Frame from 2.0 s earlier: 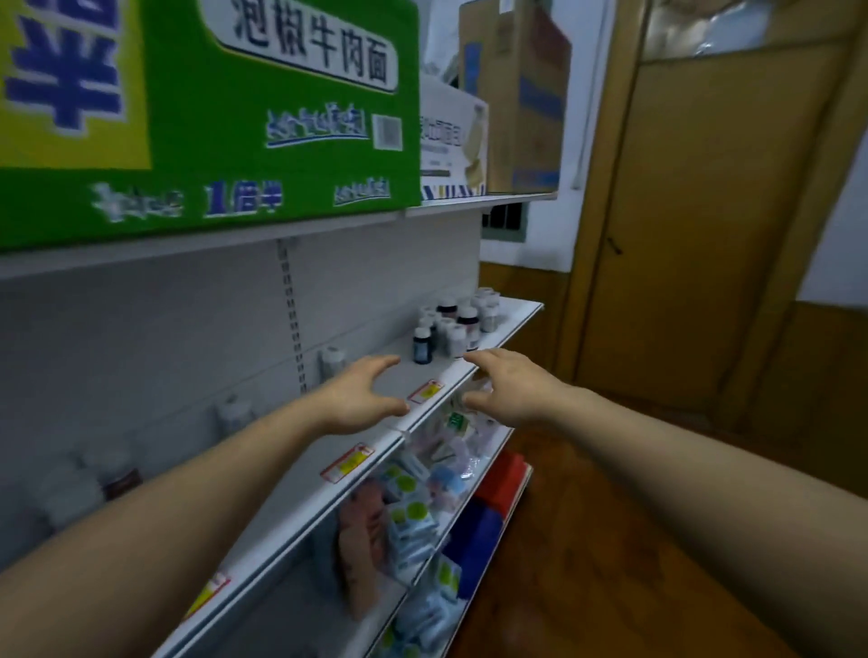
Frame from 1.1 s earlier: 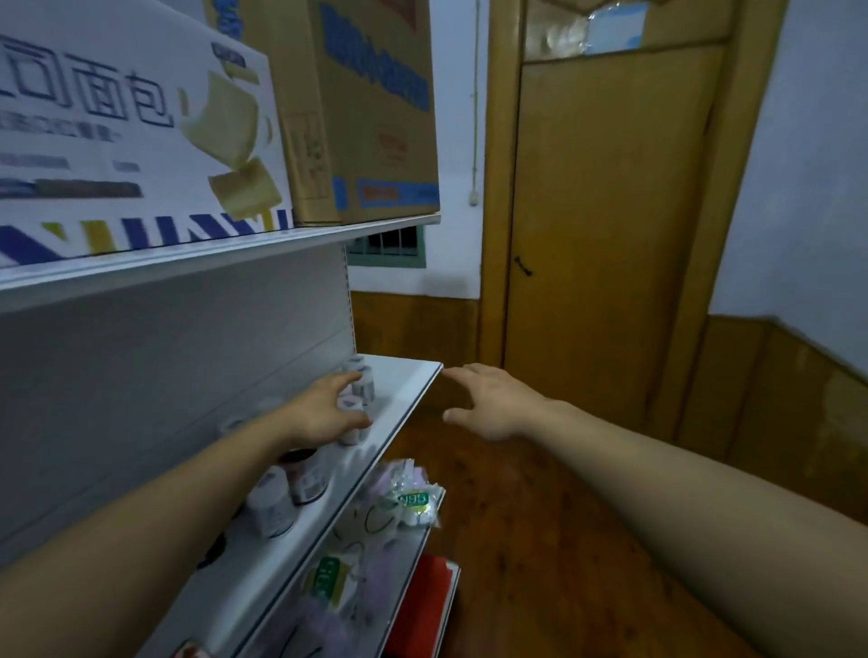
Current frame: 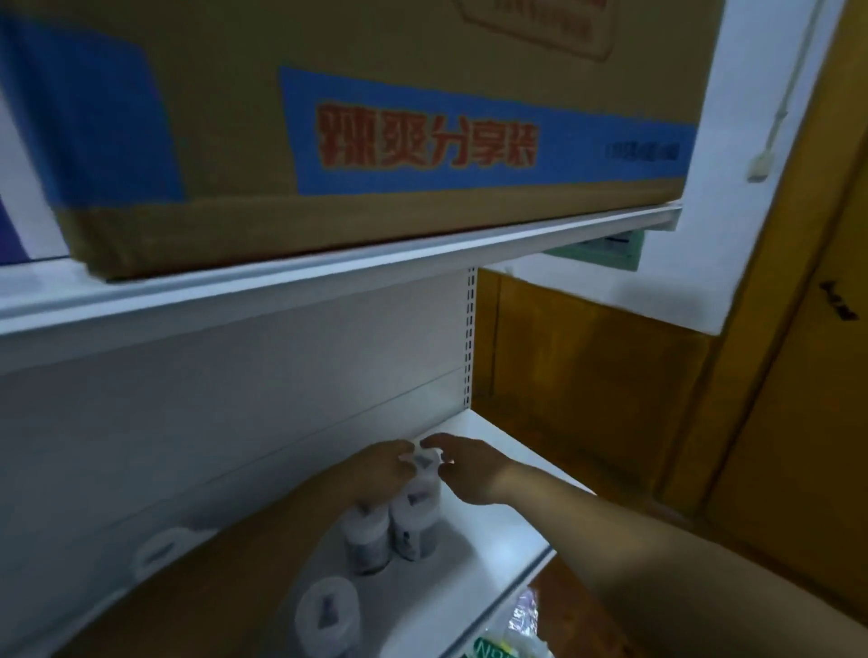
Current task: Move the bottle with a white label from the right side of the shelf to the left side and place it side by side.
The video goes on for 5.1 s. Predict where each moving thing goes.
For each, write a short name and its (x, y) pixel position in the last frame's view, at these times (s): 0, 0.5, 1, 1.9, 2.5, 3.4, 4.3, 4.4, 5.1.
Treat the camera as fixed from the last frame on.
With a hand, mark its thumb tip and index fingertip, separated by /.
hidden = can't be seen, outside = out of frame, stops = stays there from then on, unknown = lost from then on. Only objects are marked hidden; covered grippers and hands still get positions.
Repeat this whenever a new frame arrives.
white bottle with white label: (426, 467) (432, 435) (408, 508) hidden hidden hidden hidden hidden outside
left hand: (408, 459)/(409, 449) (425, 442)/(419, 400) (427, 558)/(383, 447) unknown
right hand: (437, 460)/(423, 439) (443, 407)/(426, 399) (417, 472)/(414, 430) unknown

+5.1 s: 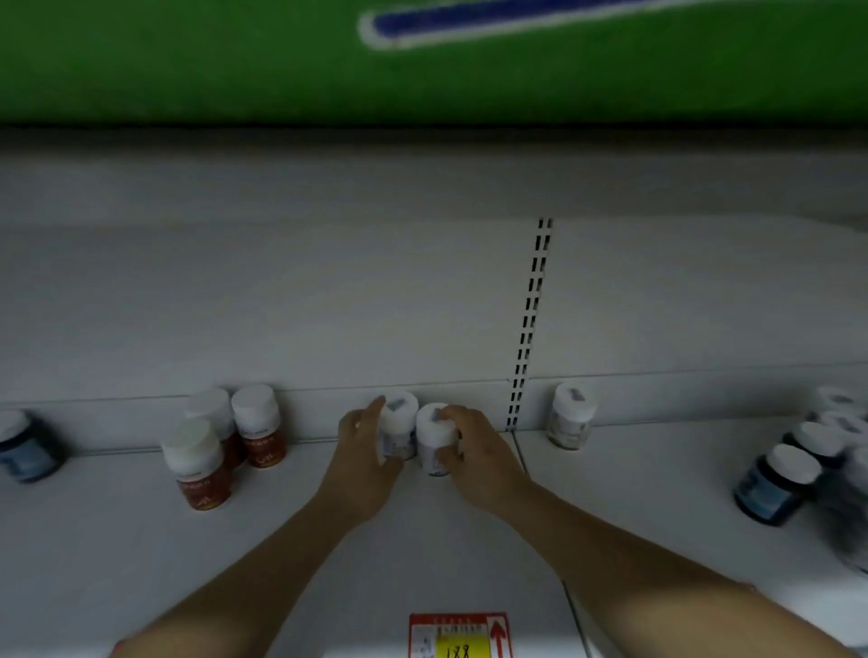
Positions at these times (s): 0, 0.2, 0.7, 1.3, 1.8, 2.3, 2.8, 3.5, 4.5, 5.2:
white bottle with white label: (435, 438) (435, 423) stops
white bottle with white label: outside outside outside outside outside outside outside outside outside (525, 517)
left hand: (401, 453)/(385, 398) (397, 464)/(390, 397) (398, 428)/(388, 363) (864, 494)/(828, 387) outside outside outside outside outside (536, 539)/(511, 489)
right hand: (440, 446)/(437, 411) (440, 428)/(437, 396) (467, 419)/(469, 379) outside outside outside outside outside outside (546, 530)/(526, 484)

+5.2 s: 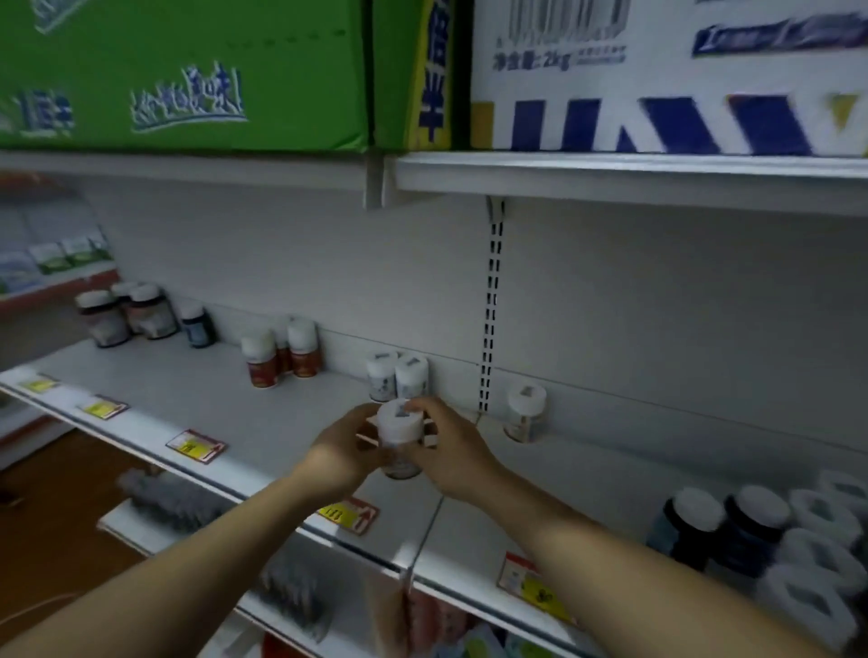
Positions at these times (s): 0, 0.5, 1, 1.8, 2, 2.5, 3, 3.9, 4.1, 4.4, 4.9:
white bottle with white label: (400, 438) (364, 409) (367, 397) stops
left hand: (396, 452)/(391, 411) (356, 418)/(358, 394) (354, 403)/(364, 388) (483, 444)/(513, 381) (659, 559)/(702, 475) outside outside unknown
right hand: (395, 440)/(398, 408) (360, 410)/(366, 386) (361, 399)/(377, 376) (526, 453)/(573, 419) (728, 604)/(800, 549) outside outside unknown

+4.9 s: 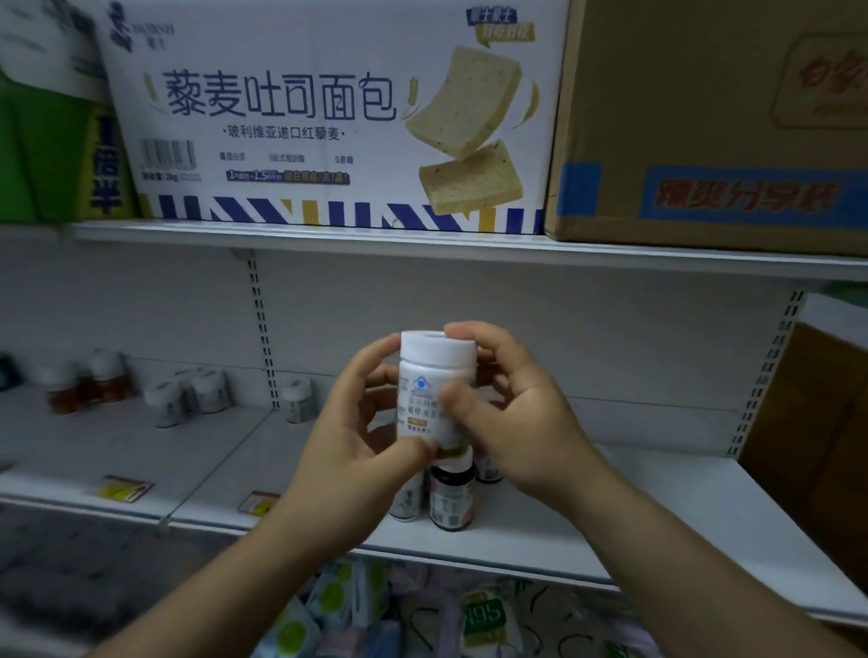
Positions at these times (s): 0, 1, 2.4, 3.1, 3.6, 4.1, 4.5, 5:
white bottle with white and gold label: (435, 392) (290, 447) (324, 400) stops
white bottle with white and gold label: (588, 472) (588, 472) (588, 472) (591, 474) (538, 402) (345, 399) (255, 376) (318, 374)
left hand: (443, 445)/(419, 338) (258, 466)/(279, 433) (407, 426)/(426, 376) (599, 483)/(594, 448) (533, 425)/(536, 357) (292, 432)/(313, 368) (192, 429)/(197, 303) (242, 425)/(282, 315)
right hand: (436, 380)/(439, 334) (284, 444)/(292, 425) (466, 425)/(487, 402) (590, 468)/(593, 442) (549, 379)/(548, 357) (338, 364)/(323, 333) (240, 331)/(212, 303) (332, 318)/(275, 303)

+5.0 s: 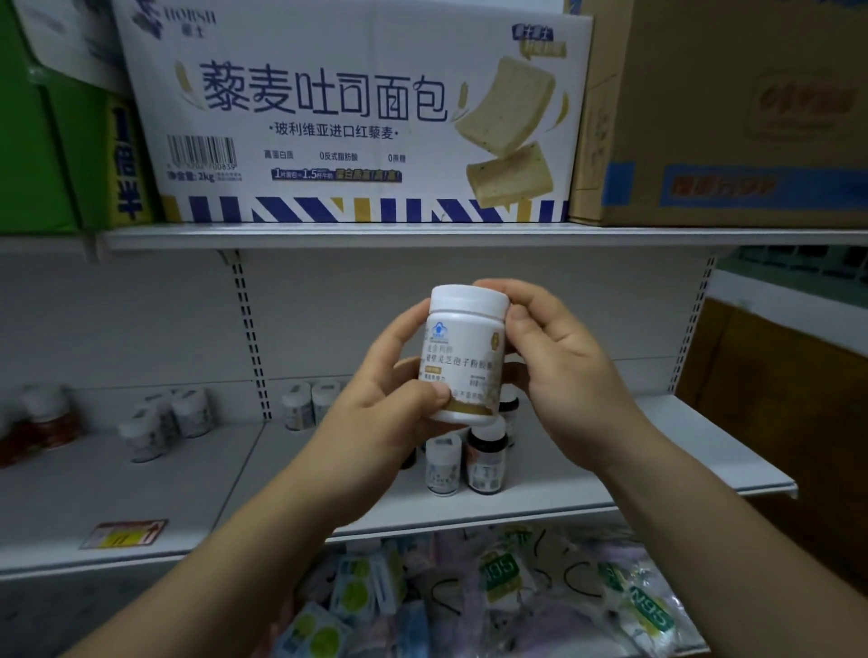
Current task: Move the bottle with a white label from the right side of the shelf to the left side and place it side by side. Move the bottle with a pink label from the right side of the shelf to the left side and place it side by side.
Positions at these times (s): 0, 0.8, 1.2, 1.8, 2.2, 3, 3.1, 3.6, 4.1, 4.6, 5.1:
white bottle with white and gold label: (464, 354) (276, 445) (291, 443) (284, 421) stops
dark bottle with pink label: (487, 456) (487, 456) (487, 456) (487, 456) (487, 456) (492, 431) (490, 413) (343, 399) (148, 417) (157, 400) outside
left hand: (453, 400)/(450, 303) (247, 452)/(265, 420) (255, 458)/(271, 426) (275, 403)/(274, 366) (392, 403)/(396, 362) (483, 435)/(491, 389) (482, 441)/(494, 378) (333, 444)/(320, 339) (149, 519)/(101, 331) (152, 478)/(148, 298) outside
right hand: (502, 301)/(469, 290) (269, 439)/(265, 414) (282, 435)/(279, 417) (301, 396)/(310, 381) (421, 387)/(431, 362) (493, 414)/(503, 383) (494, 391)/(503, 360) (356, 362)/(360, 315) (218, 344)/(206, 282) (254, 305)/(216, 242) outside

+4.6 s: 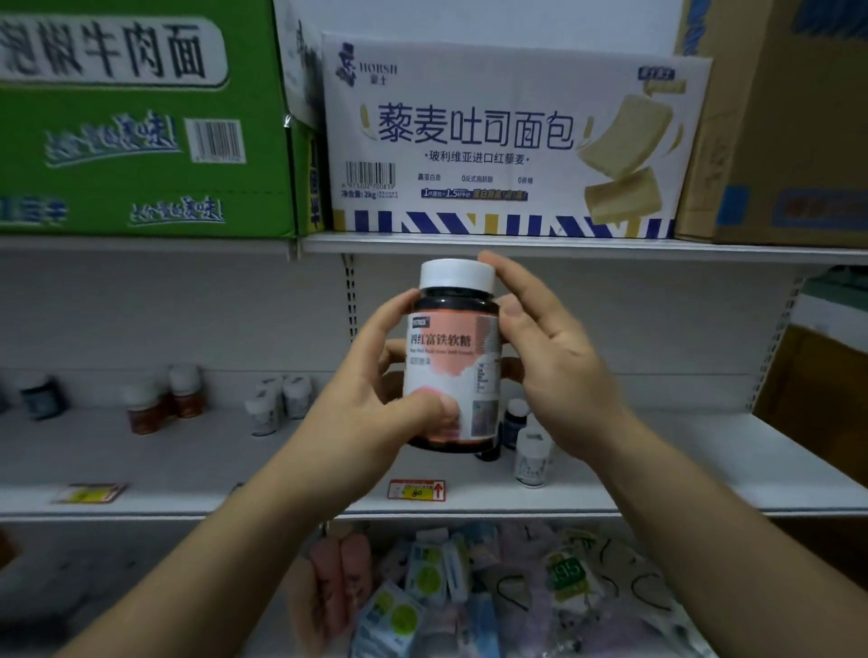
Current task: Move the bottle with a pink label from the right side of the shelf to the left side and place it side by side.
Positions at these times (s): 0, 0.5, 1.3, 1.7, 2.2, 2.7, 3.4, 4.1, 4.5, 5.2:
dark bottle with pink label: (453, 357) (170, 394) outside outside outside outside outside hidden hidden hidden
left hand: (454, 410)/(438, 287) (189, 433)/(168, 330) outside outside outside outside outside (82, 489)/(155, 411) (290, 537)/(358, 450) (583, 446)/(602, 392)
right hand: (490, 296)/(478, 249) (210, 359)/(203, 299) outside outside outside outside outside (102, 521)/(185, 473) (302, 609)/(404, 546) (696, 510)/(764, 470)

